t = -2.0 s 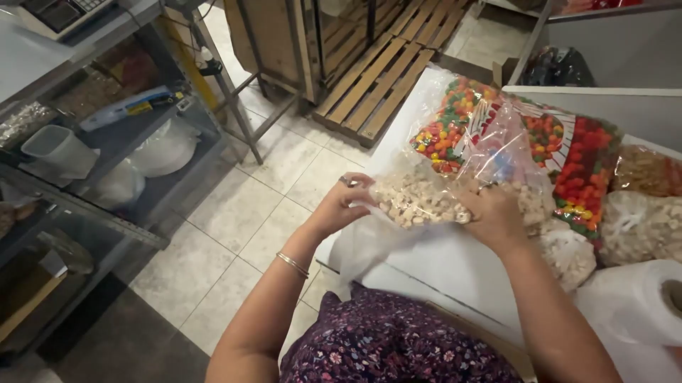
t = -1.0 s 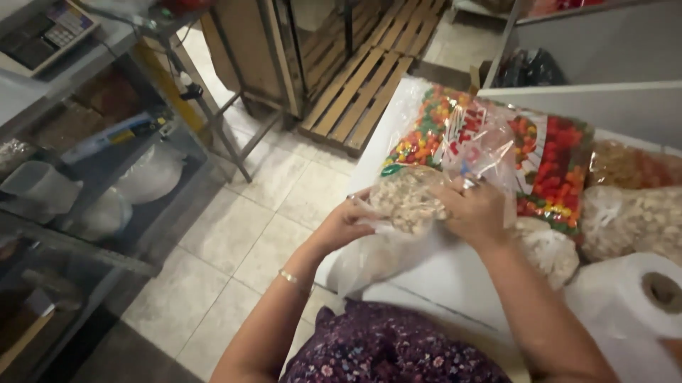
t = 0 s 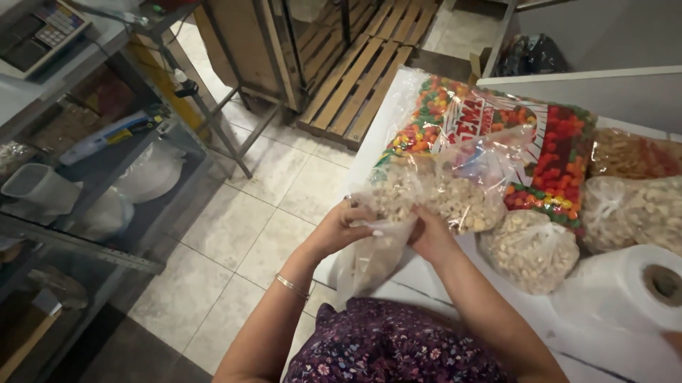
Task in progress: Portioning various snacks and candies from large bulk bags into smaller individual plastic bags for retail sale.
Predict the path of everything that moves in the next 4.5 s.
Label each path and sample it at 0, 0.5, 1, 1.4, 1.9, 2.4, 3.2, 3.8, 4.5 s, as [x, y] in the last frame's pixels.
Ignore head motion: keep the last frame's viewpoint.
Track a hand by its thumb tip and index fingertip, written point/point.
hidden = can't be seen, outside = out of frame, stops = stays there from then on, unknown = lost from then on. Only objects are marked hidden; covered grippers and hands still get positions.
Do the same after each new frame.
large clear printed bulk bag of beige snacks: [453, 186] [457, 179] [458, 179] [450, 185] [448, 187] [496, 145] [503, 145] [498, 143] [496, 149]
small clear plastic bag of beige snacks: [375, 250] [386, 233] [390, 234] [382, 233] [382, 233] [375, 226] [374, 229] [376, 233] [378, 227]
left hand: [382, 232]/[380, 223] [386, 214]/[388, 206] [383, 217]/[385, 208] [374, 213]/[375, 205] [368, 206]/[355, 210] [361, 203]/[360, 202] [364, 206]/[365, 203] [367, 213]/[369, 199] [369, 204]/[373, 199]
right hand: [411, 203]/[402, 201] [425, 207]/[427, 209] [433, 211]/[439, 209] [414, 228]/[419, 225] [482, 172]/[484, 165] [599, 80]/[596, 88] [649, 78]/[660, 74] [622, 62]/[624, 60] [631, 89]/[621, 105]

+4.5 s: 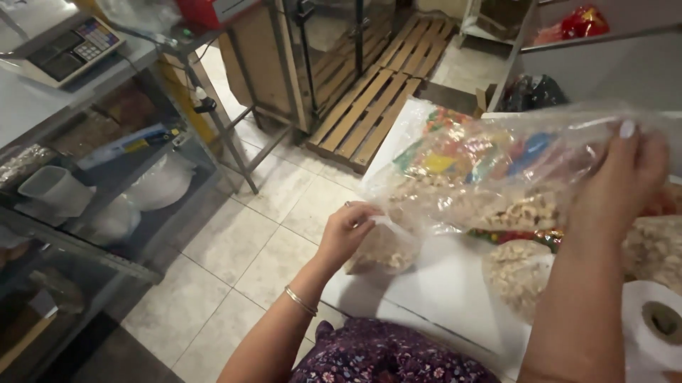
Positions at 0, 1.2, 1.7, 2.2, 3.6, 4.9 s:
large clear printed bulk bag of beige snacks: [501, 176] [469, 202] [474, 192] [475, 179] [498, 175] [518, 181]
small clear plastic bag of beige snacks: [384, 245] [381, 240] [388, 220] [393, 196] [387, 180] [384, 251]
left hand: [376, 221]/[380, 217] [369, 216]/[368, 213] [374, 200]/[373, 198] [379, 183]/[376, 181] [360, 165]/[357, 169] [332, 227]/[317, 228]
right hand: [628, 126]/[620, 140] [450, 198]/[451, 186] [469, 183]/[471, 168] [495, 154]/[499, 149] [589, 147]/[593, 145] [452, 236]/[454, 233]

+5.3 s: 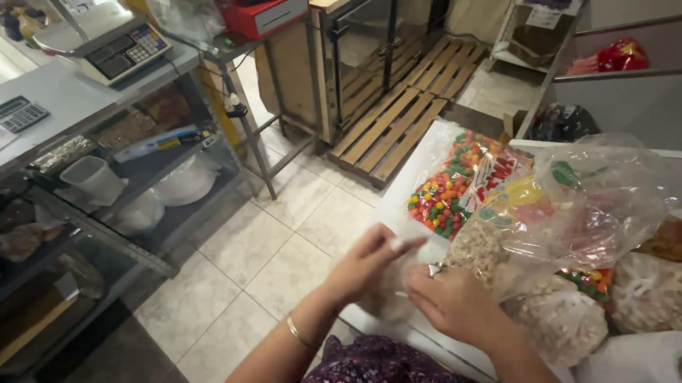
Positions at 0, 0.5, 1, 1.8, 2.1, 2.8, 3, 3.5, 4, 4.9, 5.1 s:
small clear plastic bag of beige snacks: [392, 282] [406, 304] [410, 294] [406, 295] [405, 293] [400, 288] [395, 287] [406, 300] [409, 304] [406, 307] [408, 311]
left hand: [401, 244]/[393, 249] [415, 270]/[408, 259] [408, 267]/[409, 262] [404, 260]/[405, 255] [399, 258]/[395, 255] [379, 260]/[373, 259] [389, 263]/[380, 262] [405, 280]/[395, 278] [400, 289]/[402, 280] [394, 282]/[397, 277] [402, 288]/[399, 290]
right hand: [412, 290]/[420, 293] [418, 246]/[430, 235] [424, 269]/[418, 260] [420, 275]/[423, 256] [422, 272]/[431, 262] [429, 287]/[437, 294] [420, 298]/[425, 300] [406, 263]/[418, 258] [408, 279]/[413, 272] [412, 303]/[426, 279] [414, 303]/[410, 286]

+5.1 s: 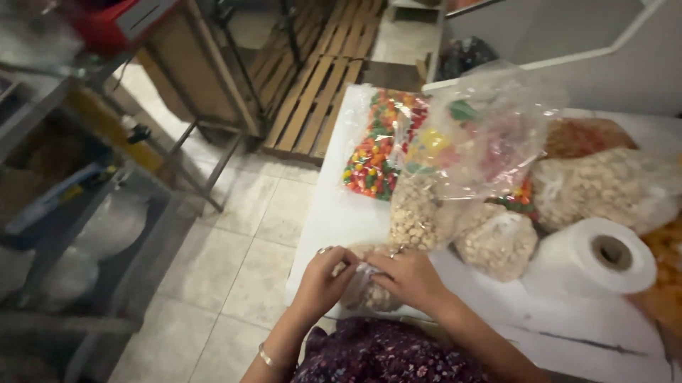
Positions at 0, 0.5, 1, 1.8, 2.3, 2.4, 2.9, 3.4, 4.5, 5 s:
small clear plastic bag of beige snacks: [371, 282] [600, 198] [528, 182] stops
small empty translucent plastic bag: hidden hidden hidden [556, 271] [508, 297] [484, 298] [467, 317] [373, 310] [361, 286] [425, 296]
left hand: [356, 266]/[353, 269] [360, 262]/[362, 258] [380, 273]/[381, 270] [571, 293]/[546, 252] [464, 298]/[461, 282] [429, 288]/[414, 297] [410, 346]/[415, 348] [313, 315]/[305, 326] [356, 284]/[328, 300] [421, 295]/[420, 301]
right hand: [372, 274]/[365, 260] outside [553, 193]/[552, 170] [574, 283]/[592, 244] [582, 290]/[590, 243] [574, 285]/[590, 241] [550, 272]/[585, 237] [554, 259]/[590, 235] [387, 259]/[387, 231] [434, 305]/[425, 287]

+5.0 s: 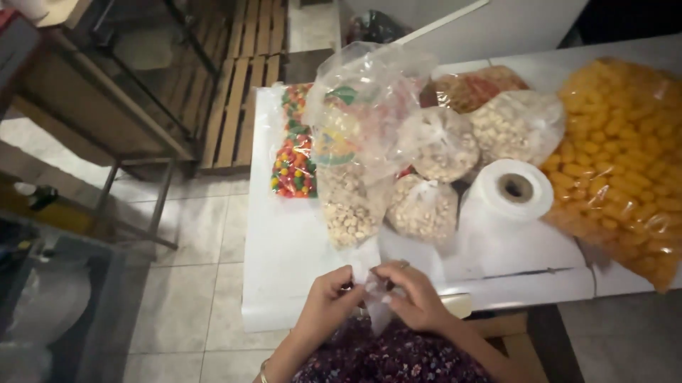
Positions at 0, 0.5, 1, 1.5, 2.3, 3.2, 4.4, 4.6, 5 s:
large clear printed bulk bag of beige snacks: [354, 144] [354, 144] [354, 144] [354, 144] [354, 144] [333, 152] [298, 193] [310, 200] [303, 210]
small empty translucent plastic bag: [371, 285] [355, 250] [321, 250] [305, 308] [290, 259] [254, 239] [225, 275] [228, 280] [238, 280]
left hand: [368, 286]/[367, 291] [314, 261]/[308, 262] [337, 274]/[325, 264] [295, 302]/[310, 297] [237, 298]/[241, 300] [227, 287]/[217, 285] [181, 249]/[190, 252] [170, 260]/[175, 255] [192, 257]/[198, 251]
right hand: [380, 291]/[369, 276] [393, 222]/[387, 211] [338, 236]/[324, 219] [331, 315]/[326, 286] [350, 240]/[354, 239] [422, 103]/[427, 75] [332, 149]/[321, 139] [360, 208]/[350, 159] [341, 210]/[345, 187]

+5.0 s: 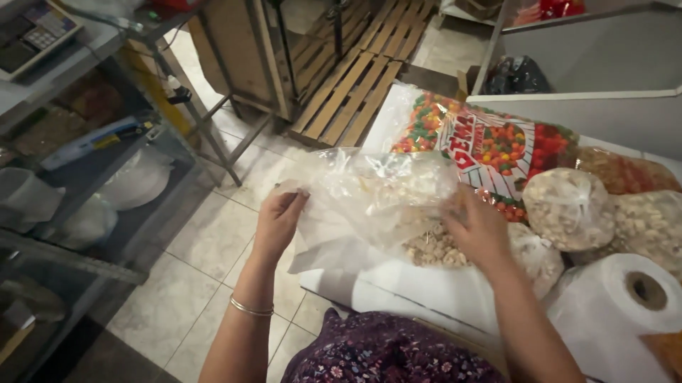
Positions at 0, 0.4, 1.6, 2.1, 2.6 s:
large clear printed bulk bag of beige snacks: [405, 202] [441, 180] [416, 203] [403, 208] [411, 203]
small empty translucent plastic bag: [328, 232] [331, 195] [331, 210] [279, 205] [286, 202]
left hand: [304, 193]/[309, 190] [299, 230]/[290, 233] [350, 212]/[352, 202] [315, 206]/[313, 197] [310, 206]/[310, 199]
right hand: [443, 219]/[455, 201] [494, 175]/[480, 152] [442, 188]/[416, 178] [471, 235]/[510, 185] [486, 207]/[482, 198]

